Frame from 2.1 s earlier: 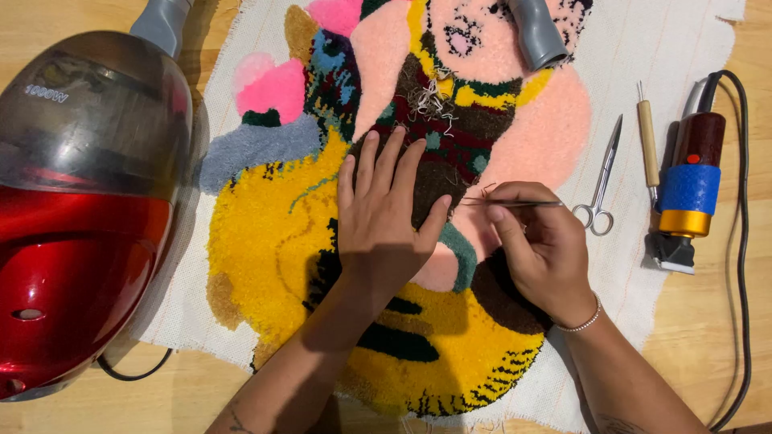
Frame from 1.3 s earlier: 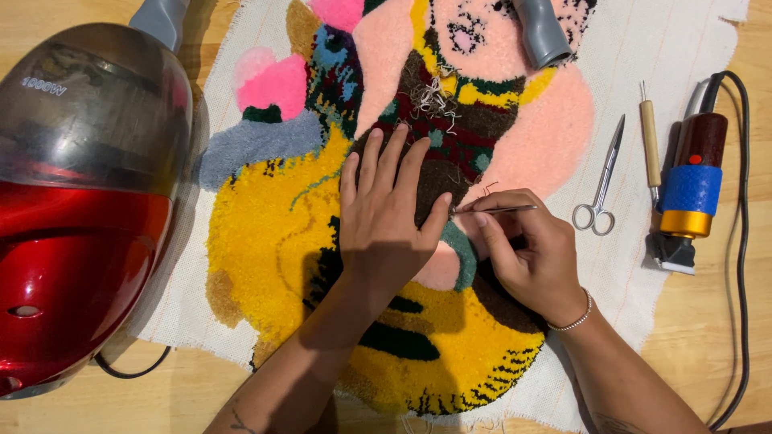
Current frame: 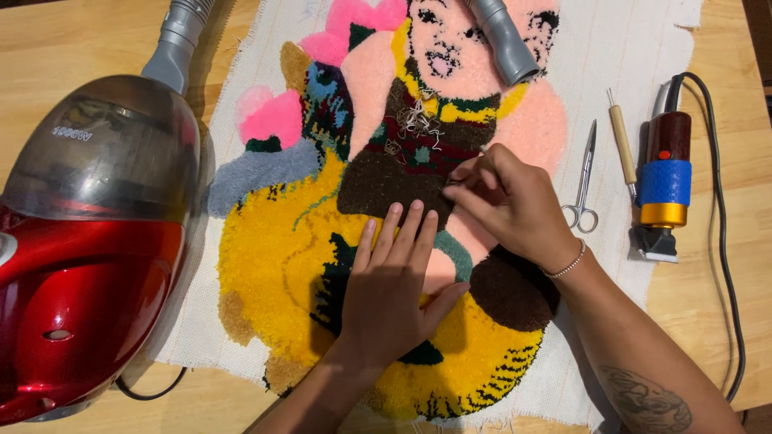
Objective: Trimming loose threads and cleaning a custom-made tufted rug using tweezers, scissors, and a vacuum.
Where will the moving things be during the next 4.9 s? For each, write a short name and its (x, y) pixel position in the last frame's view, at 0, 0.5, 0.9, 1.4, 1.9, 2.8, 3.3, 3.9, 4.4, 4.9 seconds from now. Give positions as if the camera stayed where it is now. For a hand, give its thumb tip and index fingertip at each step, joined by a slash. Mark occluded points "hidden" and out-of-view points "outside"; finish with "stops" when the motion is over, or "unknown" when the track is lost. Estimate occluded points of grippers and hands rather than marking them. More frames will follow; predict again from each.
metal tweezers: (468, 169) (519, 117) (547, 162) (567, 155) (569, 157) (568, 153) (541, 161) (509, 173) (533, 166) (539, 162)
left hand: (463, 286)/(430, 214) (468, 274)/(425, 193) (470, 253)/(412, 173) (539, 327)/(523, 236) (454, 225)/(388, 147) (454, 159)/(412, 81) (463, 180)/(422, 90) (463, 177)/(422, 89) (463, 179)/(428, 94) (452, 190)/(431, 104)
right hand: (451, 190)/(493, 187) (499, 124)/(474, 129) (570, 135)/(537, 161) (592, 127)/(554, 145) (593, 133)/(554, 148) (550, 156)/(548, 144) (522, 168)/(517, 156) (496, 184)/(495, 167) (517, 174)/(522, 160) (524, 168)/(531, 154)

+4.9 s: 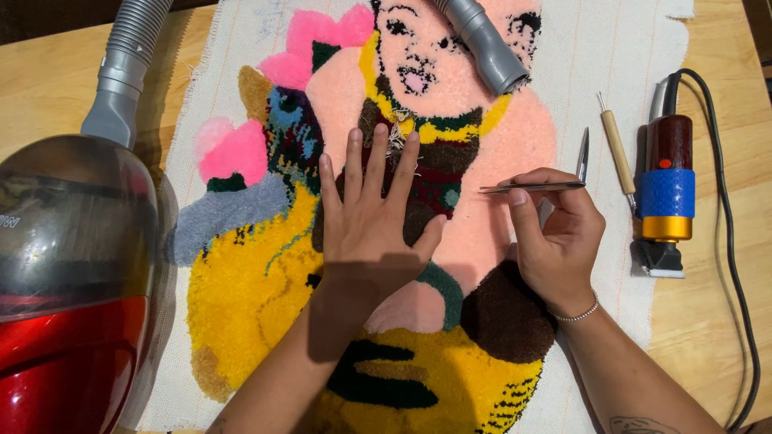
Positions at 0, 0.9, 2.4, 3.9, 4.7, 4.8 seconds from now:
metal tweezers: (532, 187) (537, 185) (503, 212) (469, 232) stops
left hand: (438, 221)/(409, 130) (477, 271)/(464, 204) (426, 216)/(387, 152) stops
right hand: (515, 194)/(522, 178) (520, 188)/(527, 174) (479, 217)/(483, 206) (453, 245)/(455, 229) (463, 236)/(462, 226) (457, 241)/(458, 229)

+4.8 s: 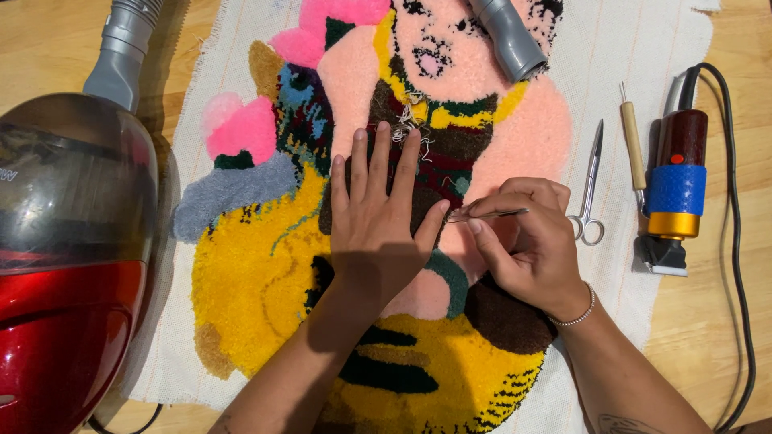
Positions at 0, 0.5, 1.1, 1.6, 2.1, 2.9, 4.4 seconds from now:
metal tweezers: (487, 216) (521, 200) (484, 216) (503, 204) (490, 211) stops
right hand: (471, 225)/(473, 213) (503, 204)/(509, 193) (469, 228)/(471, 213) (484, 213)/(485, 203) (480, 221)/(479, 209) stops

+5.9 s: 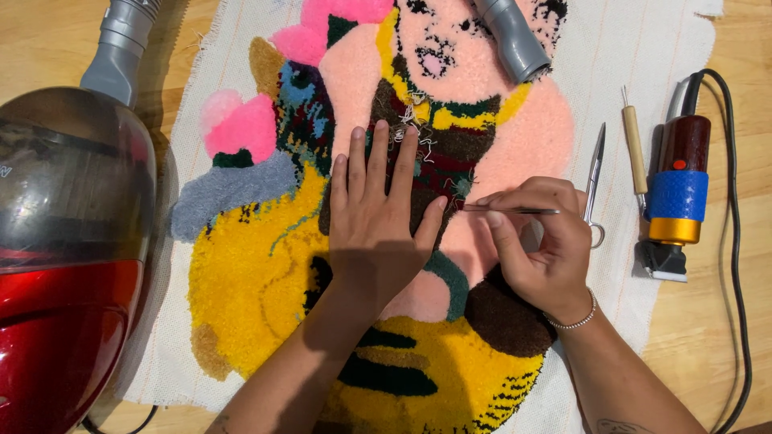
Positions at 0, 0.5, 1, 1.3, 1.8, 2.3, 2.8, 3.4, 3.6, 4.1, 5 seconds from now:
metal tweezers: (511, 210) (516, 208) (490, 217) (491, 215) (526, 193) (553, 177) (543, 179) (546, 175) (544, 178) (535, 178) (484, 213)
left hand: (438, 200)/(408, 129) (439, 200)/(408, 128) (438, 198)/(406, 128) (437, 199)/(406, 127) (441, 203)/(410, 132) (440, 146)/(429, 134) (462, 195)/(426, 124) (478, 284)/(447, 211) (485, 294)/(449, 210) (498, 300)/(465, 211) (462, 263)/(425, 193)
right hand: (490, 214)/(495, 203) (496, 210)/(501, 201) (476, 225)/(479, 213) (476, 224)/(477, 212) (507, 198)/(511, 185) (532, 180)/(541, 167) (520, 183)/(529, 168) (525, 178)/(535, 165) (520, 181)/(530, 164) (517, 184)/(525, 167) (473, 225)/(472, 213)

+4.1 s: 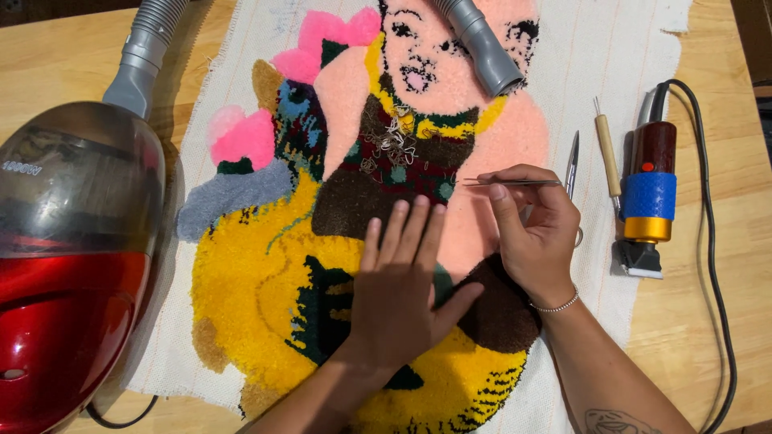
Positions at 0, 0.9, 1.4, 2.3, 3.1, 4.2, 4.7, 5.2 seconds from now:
metal tweezers: (510, 182) (466, 217) (501, 182) (485, 200) (490, 198) (503, 197) (503, 194) (486, 200)
left hand: (483, 298)/(447, 215) (448, 265)/(410, 200) (449, 266)/(412, 202) (462, 240)/(442, 161) (460, 228)/(444, 160) stops
right hand: (495, 189)/(501, 173) (457, 229)/(455, 217) (483, 190)/(489, 179) (474, 209)/(475, 197) (476, 207)/(478, 194) (487, 203)/(490, 190) (489, 200)/(491, 191) (473, 208)/(475, 198)

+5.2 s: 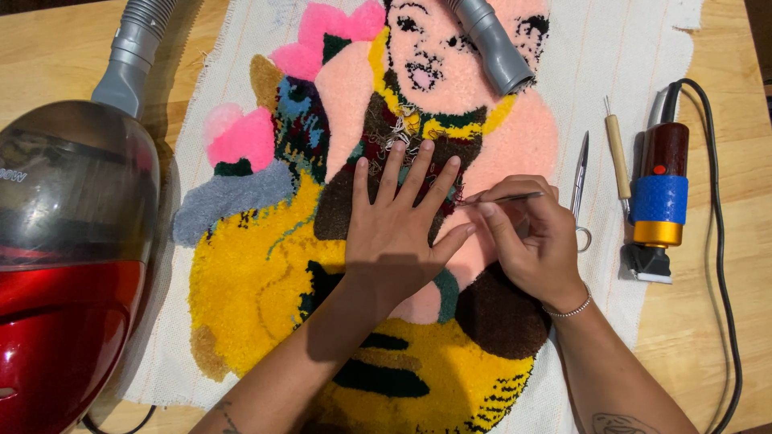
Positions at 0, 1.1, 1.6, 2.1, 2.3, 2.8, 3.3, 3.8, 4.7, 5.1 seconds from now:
metal tweezers: (498, 199) (521, 194) (495, 203) (492, 205) (496, 204) (493, 208) (498, 207) (542, 187) (500, 204) (534, 185)
left hand: (469, 226)/(455, 157) (469, 227)/(454, 159) (470, 225)/(456, 158) (466, 226)/(454, 158) (467, 225)/(454, 158) (465, 229)/(455, 159) (467, 228)/(455, 157) (464, 222)/(457, 162) (451, 196)/(420, 127) (477, 272)/(448, 198)
right hand: (484, 207)/(487, 197) (503, 198)/(508, 186) (478, 212)/(480, 204) (476, 213)/(478, 205) (480, 212)/(480, 204) (478, 217)/(479, 207) (481, 214)/(485, 206) (521, 190)/(531, 177) (484, 213)/(490, 199) (515, 192)/(528, 174)

